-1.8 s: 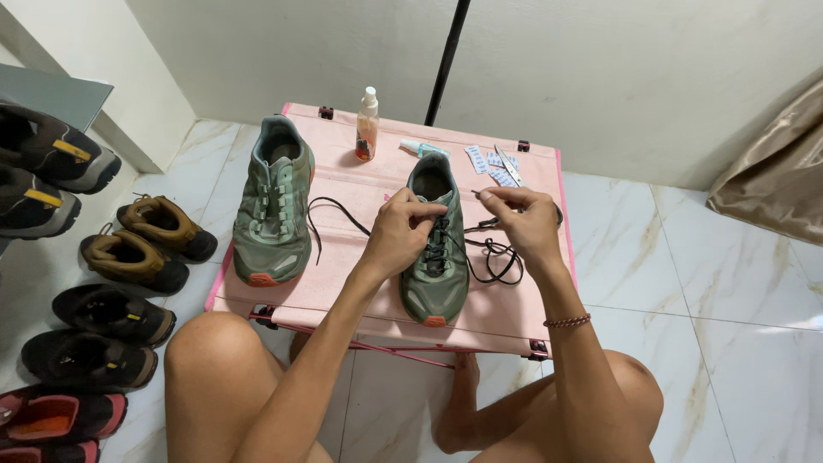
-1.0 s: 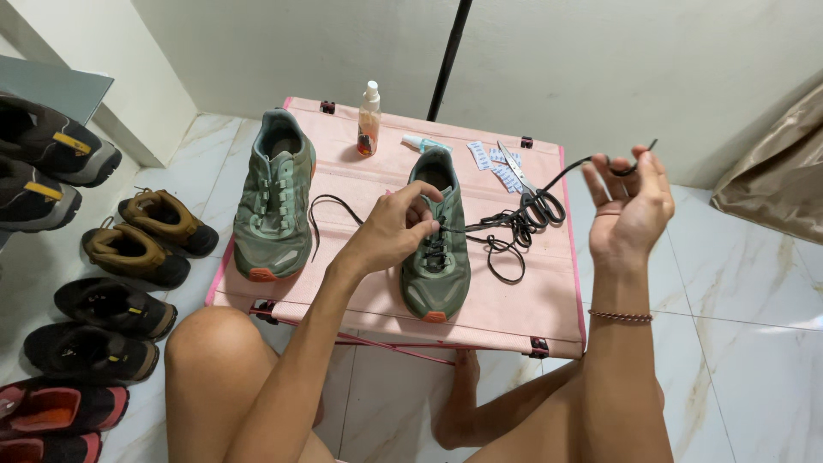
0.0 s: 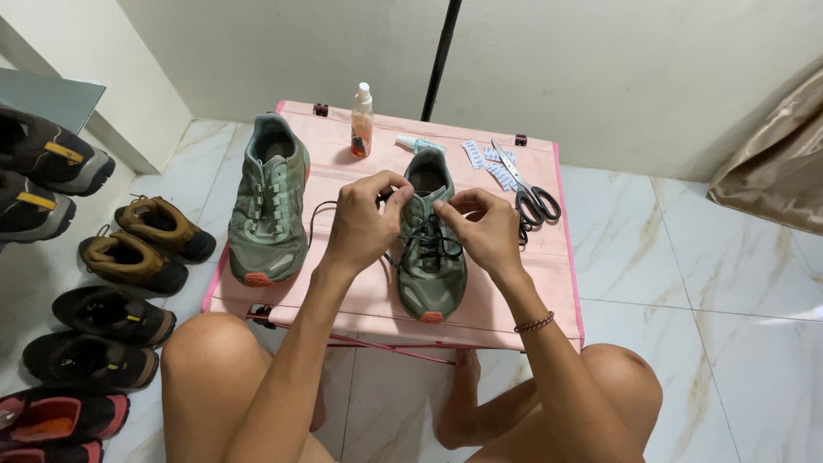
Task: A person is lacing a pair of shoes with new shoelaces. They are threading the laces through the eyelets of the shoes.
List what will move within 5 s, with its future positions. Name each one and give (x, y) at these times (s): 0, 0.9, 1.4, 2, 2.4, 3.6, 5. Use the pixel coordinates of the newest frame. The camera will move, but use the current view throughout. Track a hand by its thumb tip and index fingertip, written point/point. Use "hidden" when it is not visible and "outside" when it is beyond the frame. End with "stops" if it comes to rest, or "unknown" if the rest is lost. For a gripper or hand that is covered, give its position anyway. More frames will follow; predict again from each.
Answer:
black shoelace: (431, 237) (447, 235) (451, 240) (452, 240) (451, 240) (450, 238) (437, 223)
left hand: (413, 186)/(415, 190) (441, 209)/(441, 208) (439, 210)/(439, 212) (437, 209)/(438, 212) (440, 207)/(441, 213) (439, 207)/(443, 212) (414, 180)/(388, 147)
right hand: (437, 204)/(449, 202) (455, 214)/(452, 209) (454, 216)/(449, 211) (454, 209)/(449, 208) (458, 206)/(450, 208) (448, 204)/(449, 207) (466, 200)/(470, 195)

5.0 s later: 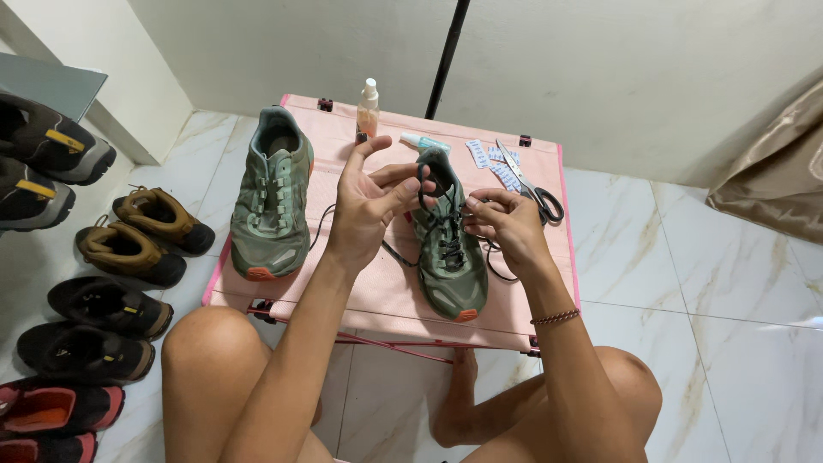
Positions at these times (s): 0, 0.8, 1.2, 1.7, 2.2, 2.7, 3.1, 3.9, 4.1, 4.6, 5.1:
black shoelace: (441, 223) (459, 218) (453, 217) (459, 210) (453, 226) (459, 210) (456, 218) stops
left hand: (420, 180)/(394, 145) (415, 203)/(433, 192) (430, 226)/(436, 215) (424, 208)/(431, 208) (447, 206)/(445, 205) (432, 198)/(442, 207) (416, 203)/(435, 204) (433, 206)/(437, 207) (435, 204)/(437, 206) (430, 215)/(437, 203) (416, 189)/(415, 166)
right hand: (469, 201)/(473, 196) (509, 189)/(511, 181) (483, 190)/(508, 182) (506, 190)/(520, 183) (456, 204)/(461, 211) (522, 180)/(510, 185) (468, 198)/(469, 199) (485, 188)/(483, 193) (486, 185)/(488, 191) (498, 180)/(484, 191) (490, 181)/(480, 190)

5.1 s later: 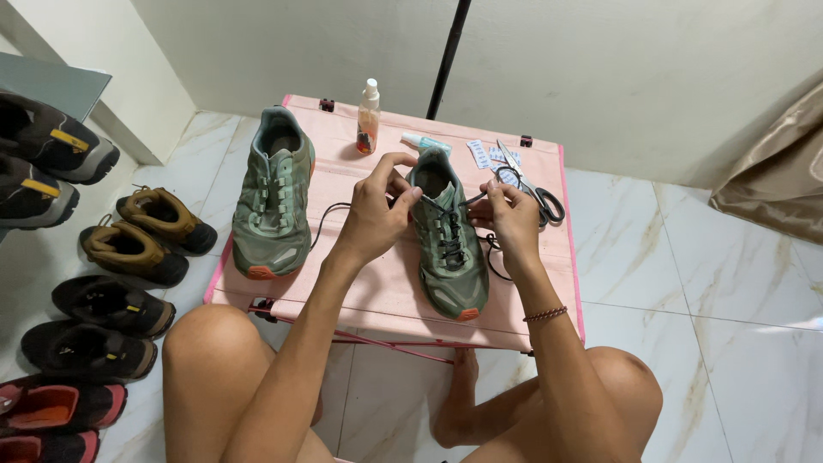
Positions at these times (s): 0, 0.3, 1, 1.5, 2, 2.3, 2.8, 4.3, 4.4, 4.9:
black shoelace: (455, 217) (453, 217) (466, 203) (456, 218) (454, 220) (463, 225) (458, 226) (447, 227) (447, 227) (452, 222)
left hand: (415, 189)/(415, 165) (423, 182)/(416, 150) (394, 166)/(389, 147) (429, 199)/(443, 193) (436, 198)/(445, 187) (435, 196)/(438, 193) (423, 215)/(433, 198) (425, 219)/(423, 208) (426, 218)/(424, 211) (408, 195)/(411, 200)
right hand: (490, 181)/(480, 190) (470, 187)/(476, 184) (500, 210)/(494, 185) (460, 202)/(452, 204) (451, 208)/(445, 205) (468, 197)/(465, 193) (448, 209)/(446, 207) (437, 212)/(444, 194) (436, 213)/(443, 195) (457, 202)/(452, 184)

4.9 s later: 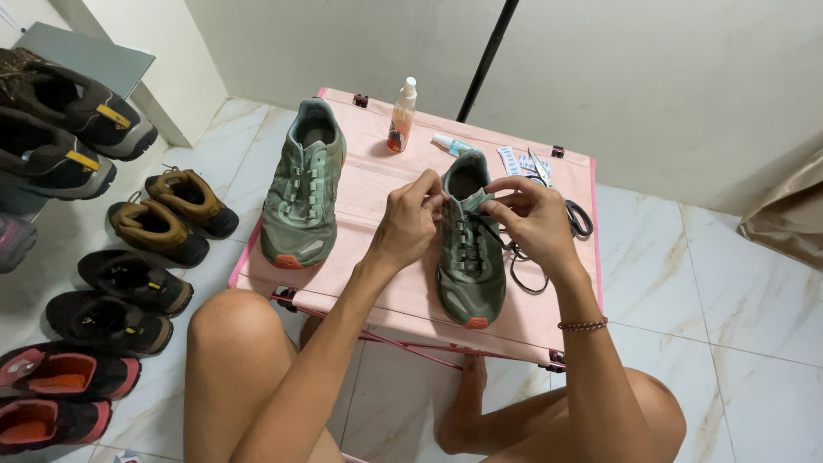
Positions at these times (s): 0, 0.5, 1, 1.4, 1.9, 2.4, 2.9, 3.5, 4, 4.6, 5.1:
black shoelace: (481, 225) (485, 220) (480, 222) (477, 217) (471, 222) (464, 217) (467, 221) (449, 198) (463, 219) (455, 212) (450, 215)
left hand: (439, 194)/(441, 199) (418, 161)/(420, 163) (441, 194)/(424, 224) (428, 169)/(430, 178) (452, 197)/(444, 196) (399, 161)/(394, 163) (454, 203)/(442, 202) (360, 141)/(361, 144) (441, 196)/(440, 192) (443, 198)/(440, 199) (443, 199)/(440, 200)
right hand: (487, 205)/(484, 187) (486, 222)/(485, 227) (481, 207)/(476, 215) (477, 211)/(474, 217) (469, 212)/(468, 193) (476, 213)/(477, 197) (470, 211)/(475, 209) (482, 207)/(485, 208) (486, 212)/(483, 201) (465, 199)/(463, 200) (461, 210)/(467, 201)

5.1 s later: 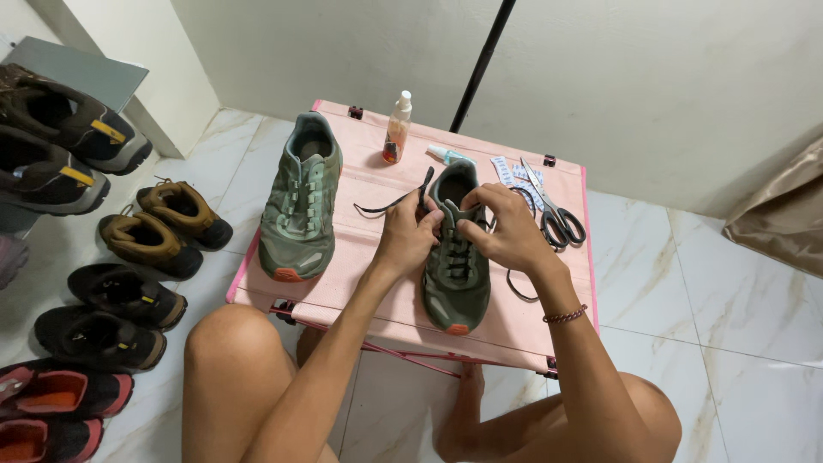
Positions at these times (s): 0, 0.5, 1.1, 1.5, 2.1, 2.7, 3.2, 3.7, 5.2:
green sneaker with black lace: (455, 248) (455, 248) (455, 247) (462, 238) (473, 228) (467, 227) (477, 235) (478, 238) (464, 227)
black shoelace: (453, 231) (453, 235) (462, 237) (481, 220) stops
left hand: (440, 211)/(437, 212) (442, 209)/(440, 210) (446, 214)/(443, 209) (474, 275)/(447, 207) (464, 291)/(452, 220) (470, 285)/(433, 232) (450, 267)/(451, 255) (457, 271)/(457, 265) (472, 291)/(439, 217)
right hand: (458, 222)/(464, 213) (461, 206)/(460, 213) (461, 208)/(459, 211) (468, 195)/(465, 201) (481, 194)/(476, 199) (480, 191)/(475, 196) (505, 184)/(498, 192) (505, 187)/(498, 195) (459, 199)/(458, 201)

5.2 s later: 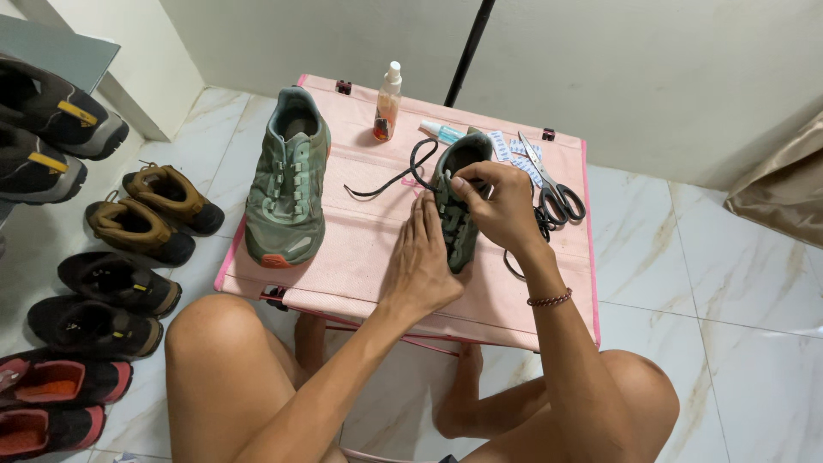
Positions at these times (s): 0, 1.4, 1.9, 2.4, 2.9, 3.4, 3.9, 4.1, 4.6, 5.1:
green sneaker with black lace: (459, 206) (447, 225) (457, 223) (458, 215) (473, 192) (470, 200) (468, 197) (473, 201) (482, 207) (490, 205)
left hand: (468, 272)/(433, 196) (465, 182)/(460, 193) (460, 172)/(459, 186) (445, 166)/(443, 182) (425, 163)/(435, 171) (411, 168)/(421, 176) (404, 172)/(414, 177) (412, 173)/(420, 175) (423, 174)/(427, 179) (459, 202)/(439, 199)
right hand: (453, 177)/(452, 179) (485, 190)/(477, 178) (485, 203)/(480, 182) (479, 272)/(498, 203) (498, 244)/(534, 158) (499, 236)/(535, 178) (503, 230)/(534, 155) (500, 244)/(539, 154) (517, 217)/(545, 152) (555, 176)/(544, 173)

